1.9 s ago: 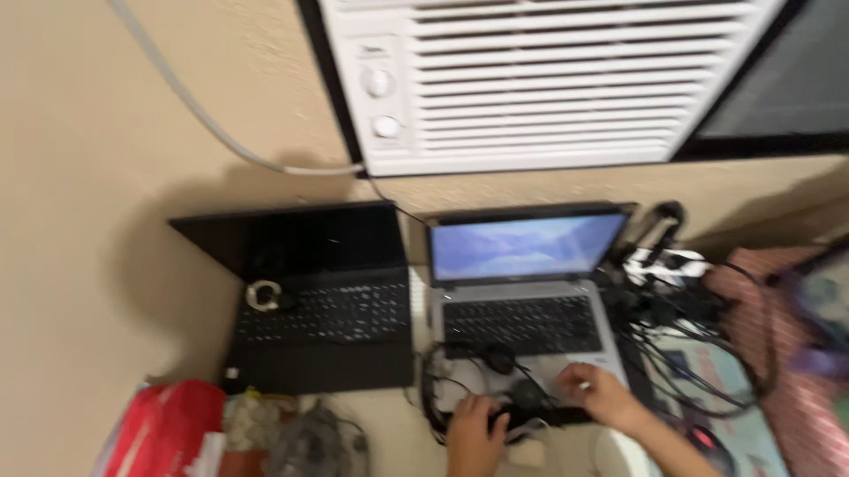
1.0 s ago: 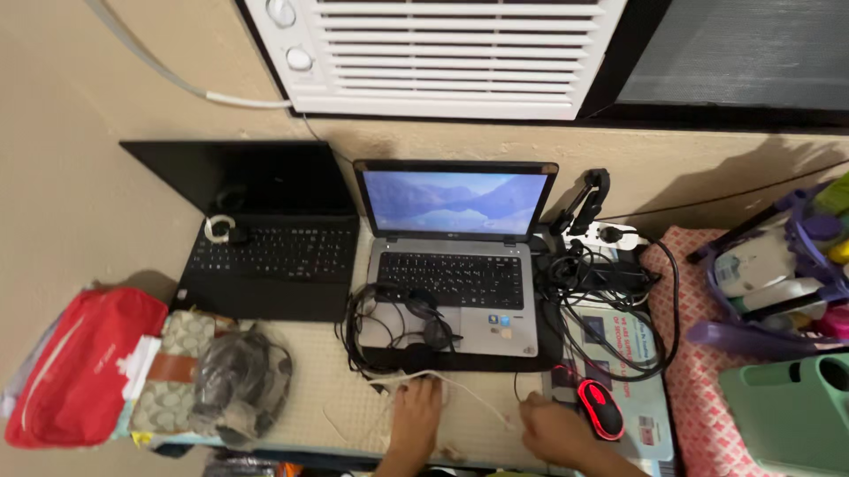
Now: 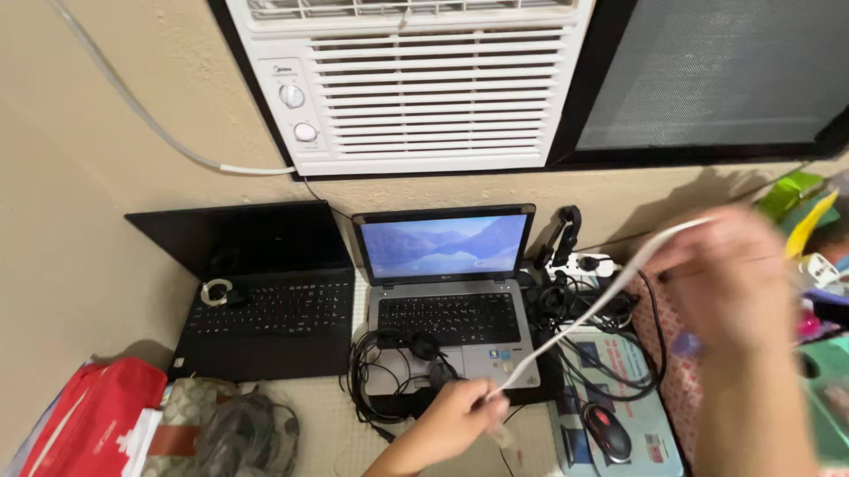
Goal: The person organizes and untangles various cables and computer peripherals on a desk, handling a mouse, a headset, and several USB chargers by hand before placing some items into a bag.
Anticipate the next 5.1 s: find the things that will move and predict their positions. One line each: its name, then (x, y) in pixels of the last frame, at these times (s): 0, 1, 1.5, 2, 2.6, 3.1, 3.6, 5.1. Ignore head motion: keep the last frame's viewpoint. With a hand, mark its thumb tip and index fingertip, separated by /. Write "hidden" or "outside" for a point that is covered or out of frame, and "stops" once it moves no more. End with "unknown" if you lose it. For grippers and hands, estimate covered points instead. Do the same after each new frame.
white charger with attached cable: (501, 427) (447, 304) (444, 321) (473, 371) (448, 301) (433, 300) (474, 296) hidden
left hand: (503, 406)/(499, 411) (408, 244)/(423, 259) (399, 244)/(413, 257) (454, 304)/(459, 324) (403, 245)/(419, 254) (394, 272)/(403, 282) (416, 281)/(428, 278) (334, 258)/(343, 254)
right hand: (705, 242)/(685, 254) (442, 383)/(438, 349) (440, 340)/(431, 321) (474, 292)/(468, 293) (443, 271)/(429, 266) (435, 293)/(421, 297) (457, 285)/(444, 287) (341, 269)/(355, 261)

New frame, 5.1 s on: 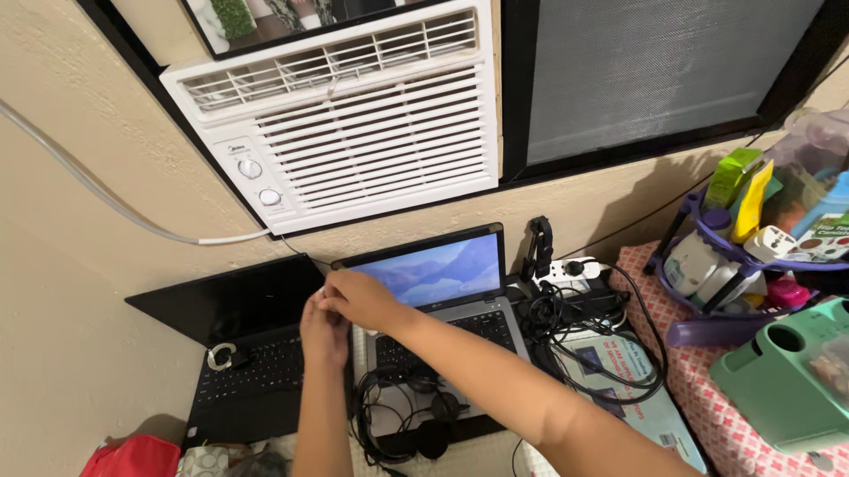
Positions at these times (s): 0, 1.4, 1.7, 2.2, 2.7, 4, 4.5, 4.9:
white charger with attached cable: hidden (404, 332) (360, 357) (257, 367) (227, 375) (199, 371) stops
white USB cable: hidden hidden hidden hidden hidden (326, 446) outside (303, 410)
left hand: (317, 296)/(326, 291) (376, 325)/(378, 323) (337, 358)/(342, 353) (260, 367)/(246, 367) (219, 371)/(187, 368) (332, 445)/(320, 427) outside (306, 405)/(305, 417)
right hand: (320, 306)/(334, 297) (427, 345)/(400, 319) (374, 364)/(351, 348) (253, 376)/(250, 355) (295, 376)/(290, 366) (459, 381)/(452, 373) (482, 386)/(478, 370) (341, 470)/(326, 423)

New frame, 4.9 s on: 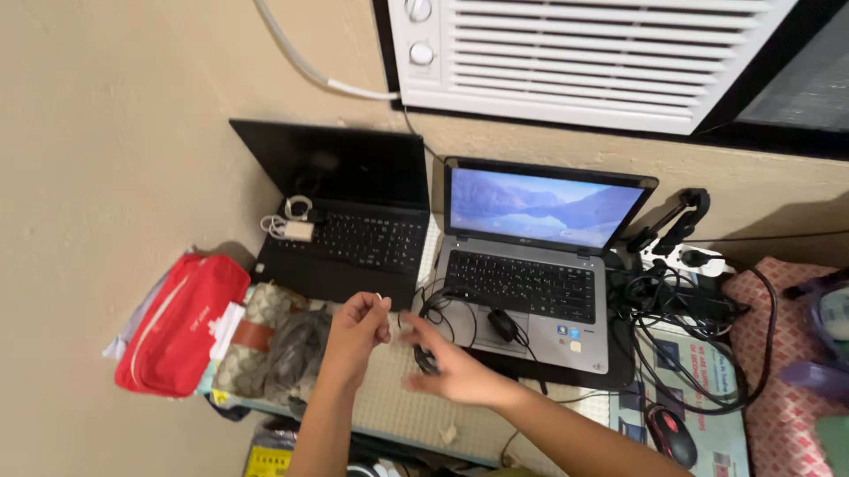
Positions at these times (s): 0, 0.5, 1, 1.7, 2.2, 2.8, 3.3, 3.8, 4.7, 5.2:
white USB cable: (382, 303) (431, 252) (475, 234) (478, 206) (502, 283) (476, 280) (422, 262) (453, 247) stops
left hand: (386, 300)/(381, 310) (373, 320)/(379, 310) (461, 261)/(466, 265) (462, 190)/(468, 203) (498, 268)/(501, 287) (465, 269)/(478, 289) (405, 242)/(418, 240) (450, 246)/(461, 246) (429, 236)/(441, 241) (448, 244)/(462, 246)
right hand: (406, 372)/(402, 324) (480, 241)/(472, 251) (507, 217)/(499, 218) (542, 244)/(531, 229) (531, 288)/(533, 284) (506, 260)/(507, 266) (449, 285)/(439, 270) (463, 275)/(459, 267) (477, 265)/(478, 261) (465, 268)/(456, 260)

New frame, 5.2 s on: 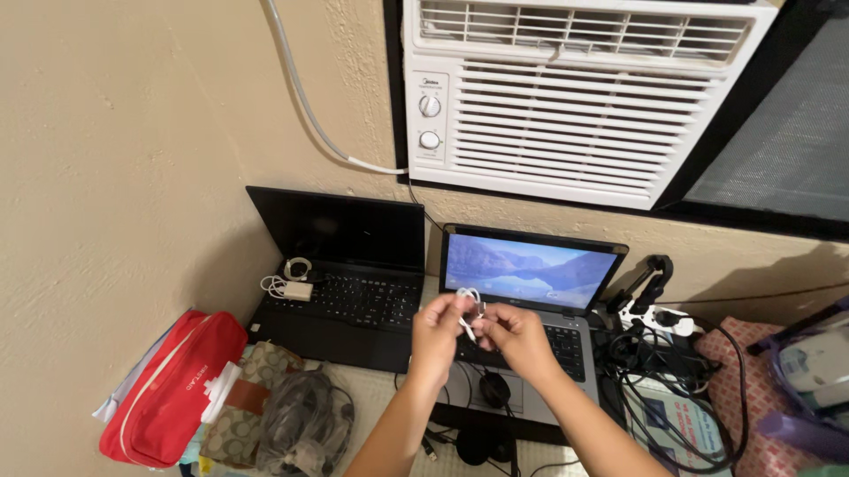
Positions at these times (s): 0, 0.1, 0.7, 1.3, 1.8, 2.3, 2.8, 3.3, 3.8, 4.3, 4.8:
white USB cable: (468, 306) (473, 311) (469, 315) (427, 313) (294, 275) stops
black wired headset: (467, 413) (467, 413) (467, 413) (467, 413) (467, 413) (467, 413) (463, 404) (476, 362) (521, 307) (536, 391) (530, 287)
left hand: (462, 299)/(474, 301) (465, 302)/(476, 304) (464, 308)/(474, 314) (423, 319)/(426, 313) (294, 287)/(294, 285) (282, 272)/(277, 279) (421, 350)/(412, 325) (413, 342)/(412, 343) (346, 338)/(350, 344) (432, 436)/(439, 441) (434, 279)/(424, 251)
right hand: (478, 322)/(469, 314) (477, 323)/(479, 321) (470, 322)/(482, 323) (440, 310)/(441, 309) (435, 330)/(433, 327) (535, 417)/(532, 405) (479, 403)/(497, 357) (520, 360)/(499, 338) (578, 320)/(544, 269) (576, 364)/(543, 359) (526, 320)/(519, 301)

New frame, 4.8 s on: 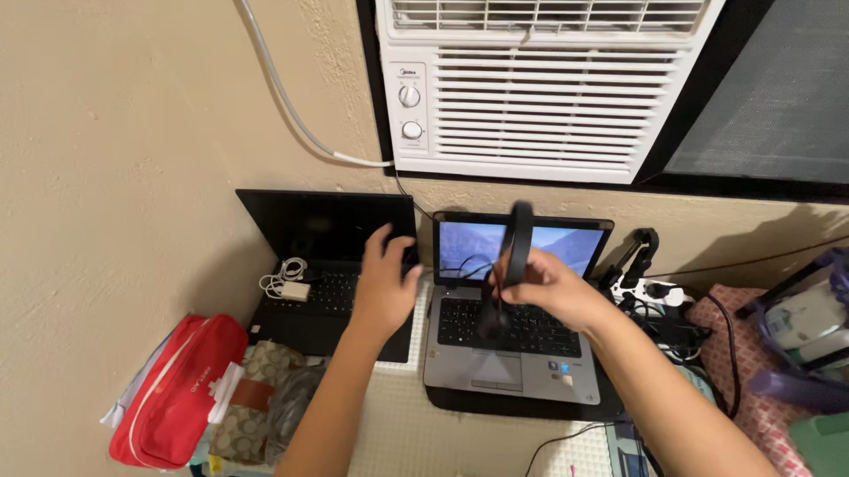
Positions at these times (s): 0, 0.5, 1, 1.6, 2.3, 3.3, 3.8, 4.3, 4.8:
black wired headset: (511, 269) (500, 199) (482, 207) (362, 89) (263, 30) (429, 204) (283, 179) (74, 215) (312, 145)
left hand: (419, 266)/(408, 241) (487, 172)/(486, 175) (461, 158)/(465, 170) (311, 49)/(324, 62) outside (480, 228)/(473, 236) (324, 140)/(321, 148) (108, 133)/(108, 143) (358, 97)/(365, 116)
right hand: (506, 298)/(499, 281) (512, 256)/(512, 225) (526, 250)/(538, 238) (555, 368)/(543, 351) (490, 343)/(491, 351) (535, 171)/(528, 177) (575, 252)/(567, 256) (763, 297)/(755, 306) (495, 304)/(505, 243)

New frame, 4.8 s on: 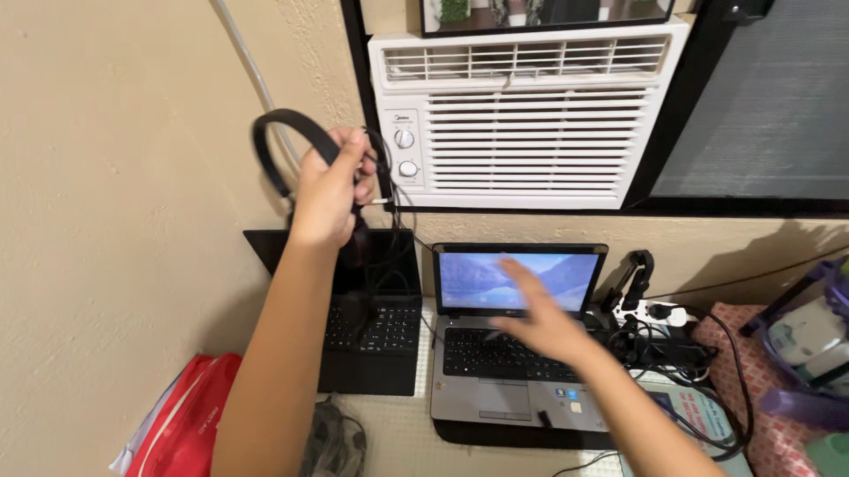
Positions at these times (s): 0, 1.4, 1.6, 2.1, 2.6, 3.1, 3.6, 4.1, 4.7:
black wired headset: (316, 179) (405, 249) (381, 254) (326, 305) (408, 260) (478, 305) (328, 313) (369, 346) (334, 317)
left hand: (357, 134)/(364, 151) (421, 249)/(421, 256) (393, 249)/(387, 250) (330, 283)/(333, 288) (439, 261)/(421, 221) (491, 314)/(481, 295) (327, 299)/(338, 310) (370, 332)/(374, 332) (354, 309)/(354, 308)
right hand: (494, 323)/(501, 263) (440, 240)/(437, 245) (441, 233)/(456, 243) (513, 185)/(507, 203) (484, 272)/(473, 279) (544, 351)/(531, 341) (536, 448)/(552, 452) (536, 421)/(545, 411) (426, 318)/(416, 316)

